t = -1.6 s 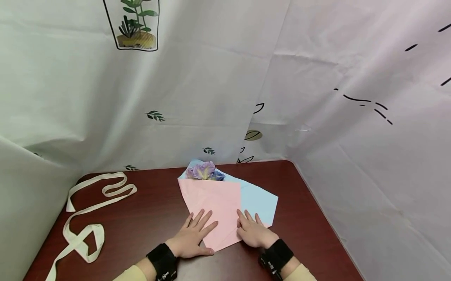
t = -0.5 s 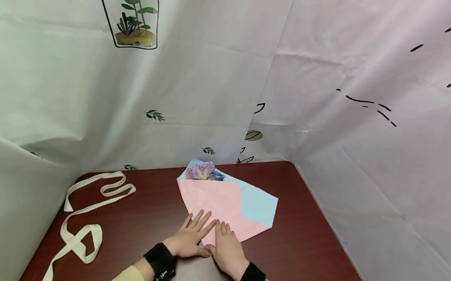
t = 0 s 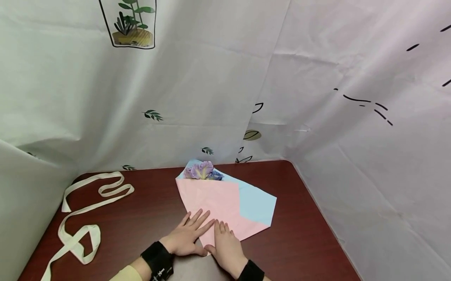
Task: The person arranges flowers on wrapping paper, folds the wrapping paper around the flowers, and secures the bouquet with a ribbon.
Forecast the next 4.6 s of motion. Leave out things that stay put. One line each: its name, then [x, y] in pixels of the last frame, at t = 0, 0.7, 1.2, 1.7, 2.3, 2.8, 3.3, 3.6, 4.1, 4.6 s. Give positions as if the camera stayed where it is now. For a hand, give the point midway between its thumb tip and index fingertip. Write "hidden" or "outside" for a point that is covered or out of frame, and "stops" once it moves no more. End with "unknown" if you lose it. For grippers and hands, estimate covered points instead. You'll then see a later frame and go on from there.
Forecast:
left hand: [212, 239] [201, 216] [185, 194] [193, 191] [225, 209] [220, 217] stops
right hand: [211, 237] [210, 238] [210, 237] [210, 237] [211, 238] [213, 239] [259, 211] [269, 212] [247, 216] [237, 218]

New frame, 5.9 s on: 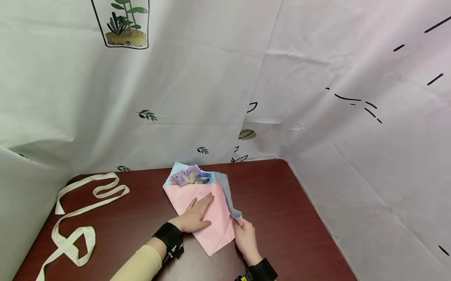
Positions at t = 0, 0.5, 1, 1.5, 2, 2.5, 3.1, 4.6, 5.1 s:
flower bouquet in pink and blue wrapping paper: [204, 204] [204, 203] [203, 204] [201, 204] [200, 204] [196, 204] [194, 205] [186, 207] [185, 207]
left hand: [212, 212] [213, 210] [209, 208] [201, 206] [200, 187] [184, 185] [174, 194] [180, 205] [205, 234]
right hand: [233, 225] [228, 221] [228, 222] [226, 224] [225, 226] [220, 226] [218, 225] [206, 239] [205, 240]

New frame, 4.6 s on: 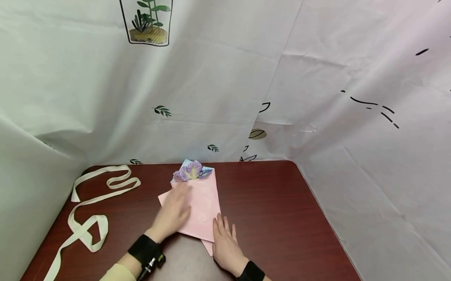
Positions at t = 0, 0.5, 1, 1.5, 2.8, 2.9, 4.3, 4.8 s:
left hand: [190, 200] [213, 230] [212, 232] [213, 235] [217, 263] stops
right hand: [215, 235] [213, 236] [215, 237] [216, 237] [223, 205] [223, 203] [214, 190] [194, 199]

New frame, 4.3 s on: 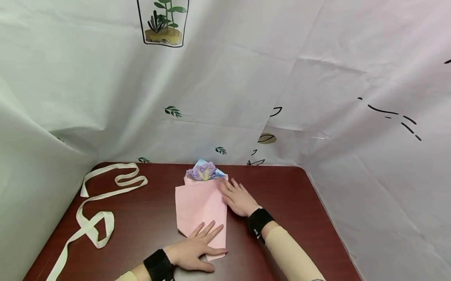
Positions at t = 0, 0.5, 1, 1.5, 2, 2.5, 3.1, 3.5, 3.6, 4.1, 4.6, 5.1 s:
right hand: [220, 193] [200, 202] [200, 206] [199, 212] [213, 225] [228, 234] [230, 203] [230, 188] [230, 188] [220, 205] [218, 222] [222, 237]

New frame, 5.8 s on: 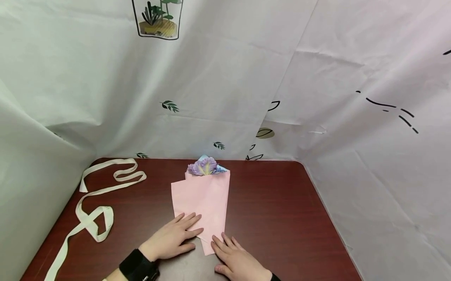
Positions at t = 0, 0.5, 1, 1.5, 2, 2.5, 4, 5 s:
flower bouquet in pink and blue wrapping paper: [203, 199] [205, 200] [204, 199] [203, 198] [203, 198] [203, 200] [206, 199] [264, 199]
left hand: [199, 240] [193, 203] [191, 203] [207, 245] [185, 231] [184, 226] [179, 212] [175, 208]
right hand: [212, 258] [213, 259] [211, 262] [212, 262] [213, 262] [220, 239] [220, 224] [278, 229]

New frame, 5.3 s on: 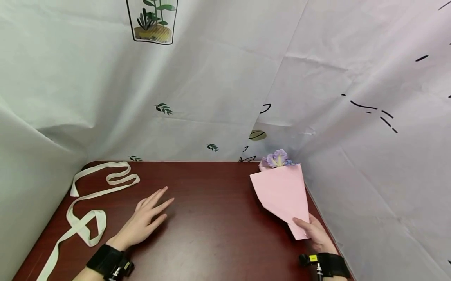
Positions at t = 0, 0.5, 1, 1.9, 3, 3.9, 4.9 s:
long cream ribbon: [89, 196] [89, 196] [89, 196] [89, 196] [89, 196] [99, 186] [156, 212]
right hand: [297, 218] [304, 216] [313, 212] [316, 212] [305, 203] [298, 205] [193, 209]

